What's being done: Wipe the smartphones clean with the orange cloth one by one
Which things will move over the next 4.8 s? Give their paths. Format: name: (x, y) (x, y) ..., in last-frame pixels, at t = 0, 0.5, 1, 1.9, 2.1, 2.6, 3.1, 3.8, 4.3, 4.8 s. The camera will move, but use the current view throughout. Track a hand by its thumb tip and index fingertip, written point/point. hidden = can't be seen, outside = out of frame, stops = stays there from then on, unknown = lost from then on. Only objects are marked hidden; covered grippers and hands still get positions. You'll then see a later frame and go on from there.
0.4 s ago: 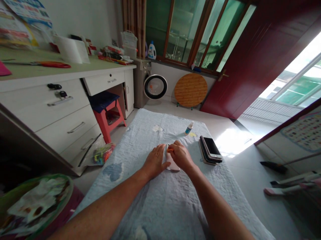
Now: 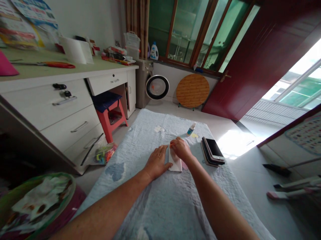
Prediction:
left hand: (170, 164)/(169, 147) (170, 164)/(165, 142) (171, 162)/(165, 144) (172, 164)/(171, 153) (172, 165)/(173, 156) (171, 165)/(171, 157) (171, 164)/(172, 156) (171, 164)/(171, 156) (171, 164)/(170, 158) (173, 163)/(172, 155)
right hand: (173, 145)/(170, 146) (171, 145)/(169, 147) (168, 154)/(167, 156) (168, 146)/(166, 147) (167, 146)/(167, 147) (168, 148)/(167, 148) (169, 147)/(167, 148) (169, 149)/(167, 150) (168, 149)/(167, 150) (172, 149)/(169, 149)

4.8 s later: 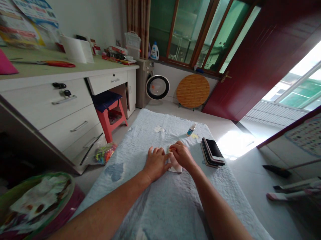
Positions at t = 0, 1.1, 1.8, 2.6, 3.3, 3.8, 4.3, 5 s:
orange cloth: hidden (174, 153) hidden hidden hidden hidden hidden (178, 164)
left hand: (172, 164)/(172, 156) (172, 168)/(171, 141) (173, 174)/(171, 140) (173, 174)/(170, 138) (173, 175)/(173, 143) stops
right hand: (172, 149)/(169, 150) (172, 152)/(169, 153) (168, 156)/(166, 158) (169, 155)/(168, 159) (169, 154)/(167, 156) (169, 166)/(168, 171) (169, 157)/(167, 158) (179, 164)/(175, 166)

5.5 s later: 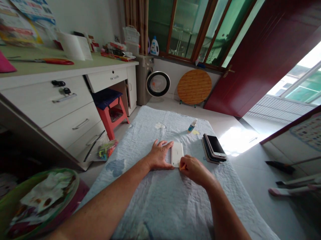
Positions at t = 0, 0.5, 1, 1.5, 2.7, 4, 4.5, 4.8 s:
orange cloth: (182, 167) (176, 167) (179, 167) (179, 167) (181, 154) (189, 153) (195, 162) (194, 161)
left hand: (173, 171)/(175, 144) (175, 170)/(175, 145) (174, 169)/(175, 144) (174, 169)/(175, 144) (174, 170)/(174, 145) (173, 170)/(175, 144) (169, 152)/(173, 145) (171, 152)/(172, 146)
right hand: (184, 168)/(182, 170) (178, 167)/(176, 168) (180, 167)/(178, 168) (180, 167)/(177, 168) (181, 154)/(179, 154) (189, 152)/(187, 153) (193, 153)/(192, 155) (192, 152)/(192, 153)

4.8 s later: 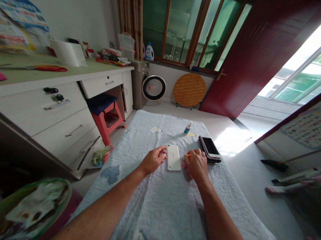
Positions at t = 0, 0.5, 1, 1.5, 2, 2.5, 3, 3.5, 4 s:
white smartphone: (174, 157) (172, 155) (173, 154) (184, 147) (193, 144) (204, 146) (212, 141) (214, 142) (210, 143)
orange cloth: (189, 164) (195, 166) stops
left hand: (166, 155)/(168, 149) (167, 156)/(168, 149) (167, 159)/(170, 148) (170, 162)/(172, 150) (171, 162)/(172, 153) stops
right hand: (187, 155)/(188, 156) (165, 164)/(170, 156) (173, 163)/(173, 155) (185, 156)/(182, 153) (200, 147)/(197, 142) (209, 146)/(204, 141) (210, 146)/(210, 141) (209, 145)/(217, 145) (206, 145)/(215, 147)

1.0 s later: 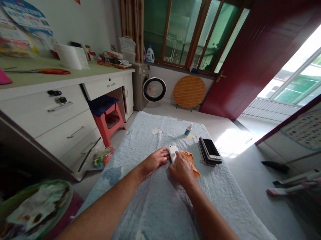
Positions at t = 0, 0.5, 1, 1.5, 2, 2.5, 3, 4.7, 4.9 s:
white smartphone: (174, 155) (185, 148) (194, 146) (205, 147) (212, 143) (214, 144) (211, 145) stops
left hand: (169, 160)/(171, 150) (172, 163)/(173, 152) (172, 164)/(173, 154) (172, 164)/(174, 155) (173, 165)/(174, 155) (173, 165)/(174, 155) (173, 165)/(174, 155) (207, 141)/(209, 148) (211, 142)/(214, 147)
right hand: (174, 164)/(174, 156) (186, 157)/(183, 154) (201, 148)/(198, 144) (210, 147)/(205, 143) (211, 147)/(211, 143) (209, 146)/(218, 146) (206, 147)/(216, 148) unknown

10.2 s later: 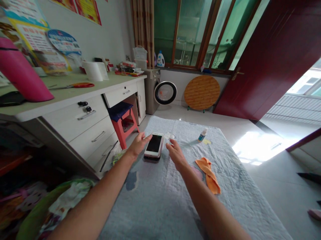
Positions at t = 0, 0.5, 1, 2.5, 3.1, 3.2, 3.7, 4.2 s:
white smartphone: (154, 144) (155, 144) (155, 144) (183, 158) (183, 162) stops
left hand: (152, 135)/(148, 133) (159, 152)/(149, 141) (160, 152)/(150, 141) (184, 168)/(177, 149) (183, 172)/(178, 154) (183, 173)/(178, 155) (184, 175)/(179, 156) (187, 177)/(179, 157)
right hand: (168, 143)/(168, 139) (206, 160)/(204, 154) (206, 171)/(203, 162) (204, 166)/(204, 166) (209, 163)/(204, 161) (208, 163)/(201, 159) (204, 163)/(205, 162) (209, 163)/(204, 161)

